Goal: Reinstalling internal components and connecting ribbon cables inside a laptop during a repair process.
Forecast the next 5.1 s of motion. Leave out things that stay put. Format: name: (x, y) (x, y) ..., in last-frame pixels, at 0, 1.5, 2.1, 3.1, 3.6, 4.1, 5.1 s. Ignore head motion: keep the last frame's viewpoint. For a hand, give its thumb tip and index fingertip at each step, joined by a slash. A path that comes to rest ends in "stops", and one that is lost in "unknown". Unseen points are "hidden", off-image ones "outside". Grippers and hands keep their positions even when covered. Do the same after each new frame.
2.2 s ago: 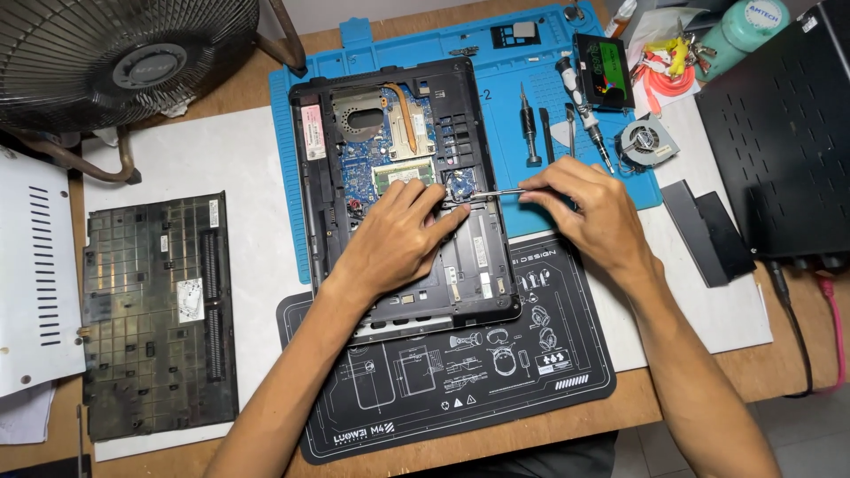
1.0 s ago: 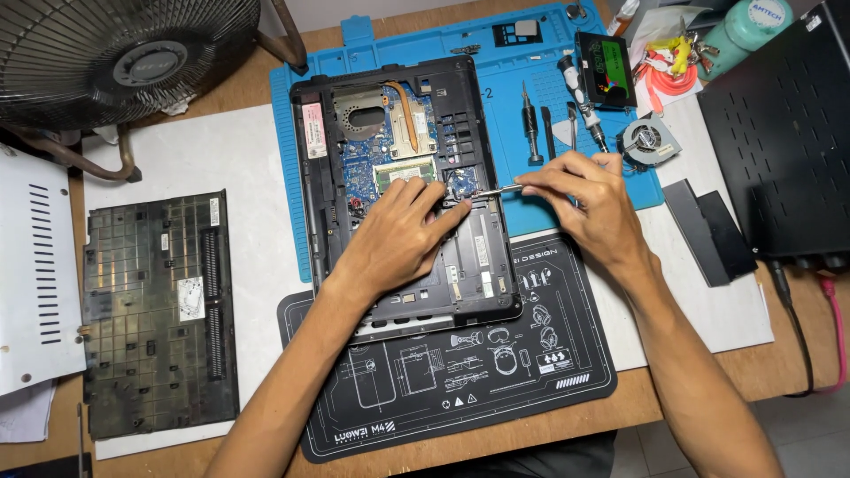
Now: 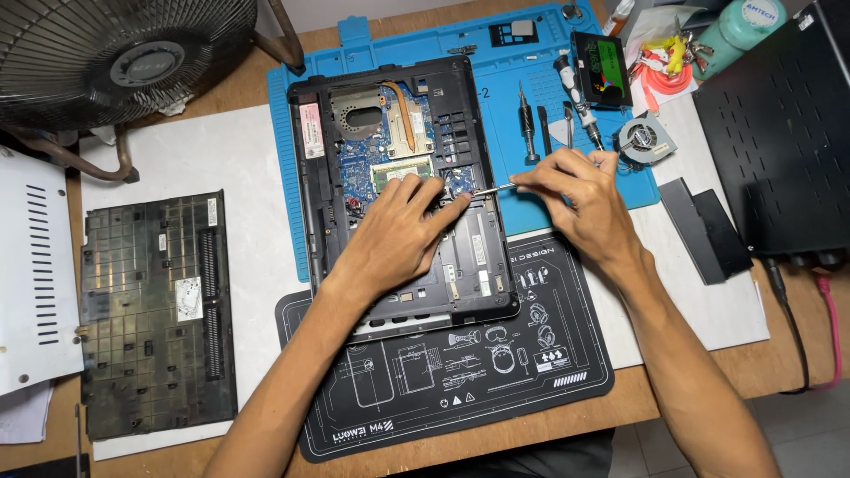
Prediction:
metal tweezers: (502, 189) (565, 156) (569, 144) (532, 174) stops
left hand: (439, 223)/(468, 202) (375, 175)/(401, 179) (371, 177)/(398, 177) (319, 157)/(329, 130) (378, 203)/(377, 180) (384, 209)/(380, 188) (384, 213)/(379, 189)
right hand: (524, 183)/(516, 186) (567, 158)/(577, 131) (578, 155)/(585, 129) (510, 193)/(506, 185) (488, 211)/(484, 206) (482, 215)/(478, 210) (397, 238)/(394, 212)

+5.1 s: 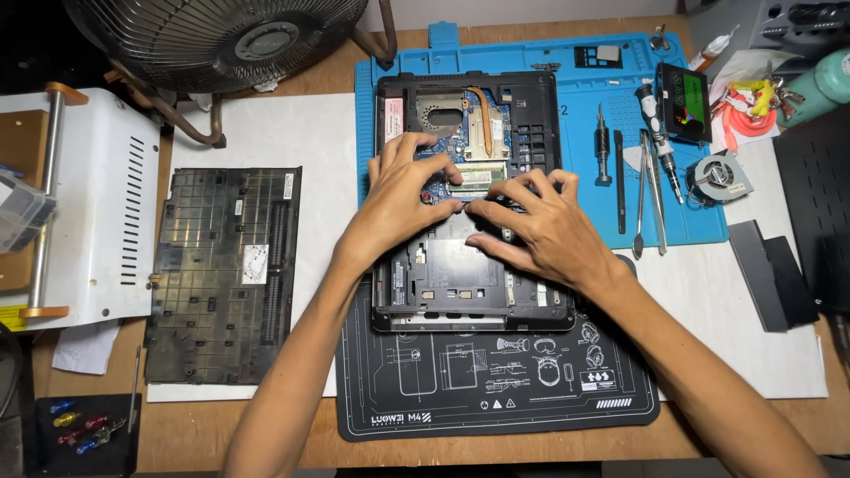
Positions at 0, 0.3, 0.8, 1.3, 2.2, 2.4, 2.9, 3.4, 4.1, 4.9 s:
open black laptop: (471, 203) (471, 203) (471, 203) (471, 203) (471, 203) (471, 203) (471, 203) (471, 203) (467, 204) (464, 240)
left hand: (456, 210)/(455, 187) (453, 211)/(454, 187) (453, 213)/(453, 185) (454, 214)/(454, 187) (455, 219)/(454, 186) (453, 217)/(453, 185) (453, 214)/(457, 176) (374, 143)/(371, 117) (382, 169)/(365, 157) (383, 223)/(387, 219)
right hand: (470, 236)/(469, 210) (469, 239)/(469, 214) (469, 239)/(470, 217) (469, 238)/(470, 214) (468, 237)/(468, 215) (469, 236)/(468, 214) (470, 237)/(471, 216) (483, 209)/(489, 164) (511, 180)/(535, 144) (548, 160)/(536, 163)

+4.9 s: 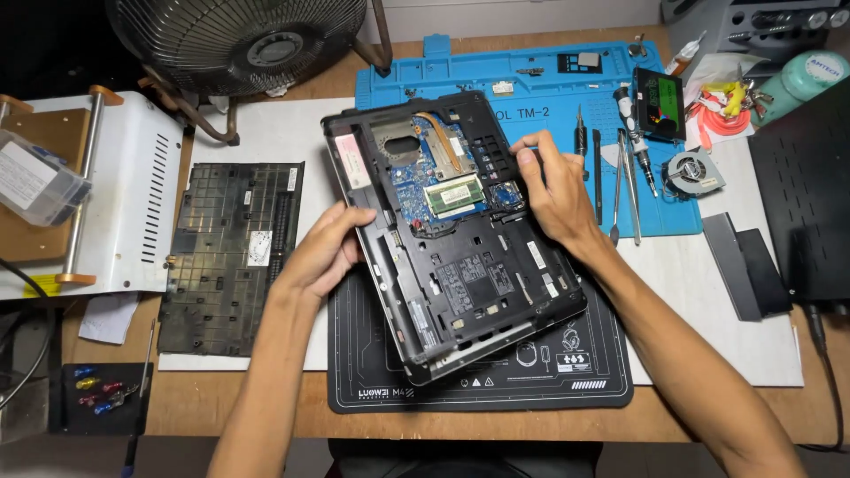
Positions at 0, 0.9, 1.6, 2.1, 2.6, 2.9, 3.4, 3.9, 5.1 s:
open black laptop: (452, 228) (430, 241) (452, 211) stops
black precision screwdriver: (580, 135) (580, 135) (601, 122) (587, 121) (594, 110) (593, 123) (582, 128) stops
left hand: (373, 207)/(379, 206) (412, 313)/(408, 318) (445, 282)/(431, 288) (414, 315)/(427, 296) (411, 326)/(435, 298) (453, 299)/(473, 260) (365, 101)/(366, 82) (370, 116)/(378, 115) (378, 124)/(383, 120)
right hand: (523, 151)/(515, 156) (563, 146)/(587, 127) (597, 128)/(599, 107) (594, 129)/(585, 111) (604, 124)/(592, 111) (581, 128)/(592, 107) (567, 129)/(583, 116) (570, 122)/(574, 104) (572, 128)/(567, 113)

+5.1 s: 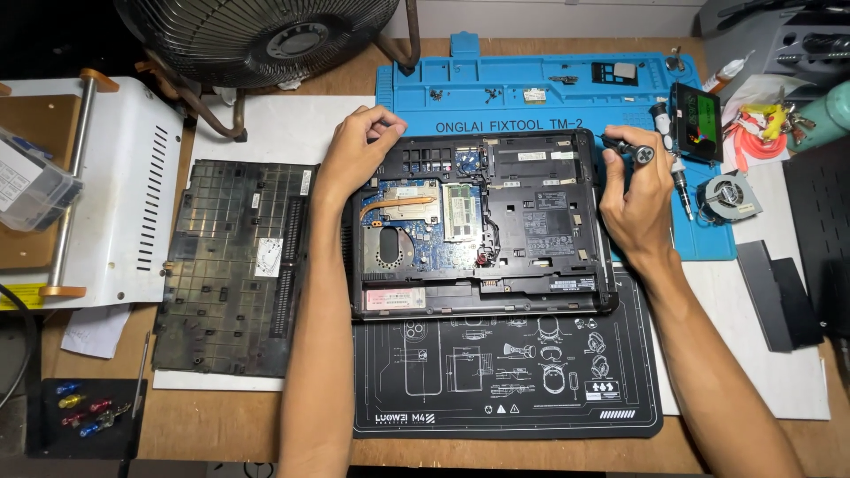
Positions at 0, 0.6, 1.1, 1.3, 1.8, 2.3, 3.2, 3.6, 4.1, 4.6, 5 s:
black precision screwdriver: (630, 151) (748, 148) (665, 110) (568, 90) (521, 79) (547, 90) stops
left hand: (401, 130)/(406, 126) (406, 132)/(409, 139) (413, 142)/(410, 142) (413, 141)/(409, 141) (413, 137)/(409, 136) (402, 121)/(404, 118) (426, 92)/(429, 92) (424, 100)/(425, 97) (448, 111)/(452, 117) (459, 116)/(455, 122) (466, 109)/(465, 111)
right hand: (614, 148)/(611, 133) (752, 139)/(740, 129) (674, 89)/(643, 93) (576, 93)/(562, 93) (511, 92)/(515, 84) (558, 74)/(555, 73) (559, 76)/(555, 73) (557, 76)/(553, 71) (556, 77)/(553, 75) (554, 79)/(549, 75) (562, 73)/(557, 70)

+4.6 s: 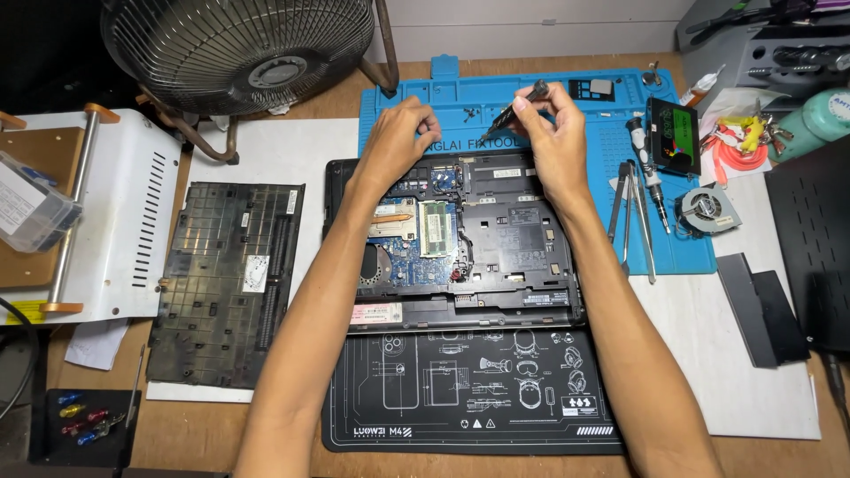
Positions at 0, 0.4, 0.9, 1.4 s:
black precision screwdriver: (511, 112) (514, 108) (516, 106) (525, 100)
left hand: (437, 135)/(433, 140) (441, 128)/(439, 131) (467, 133)/(470, 127) (468, 130)/(477, 118)
right hand: (519, 99)/(515, 96) (525, 94)/(522, 90) (523, 94)/(521, 91) (537, 88)/(536, 84)

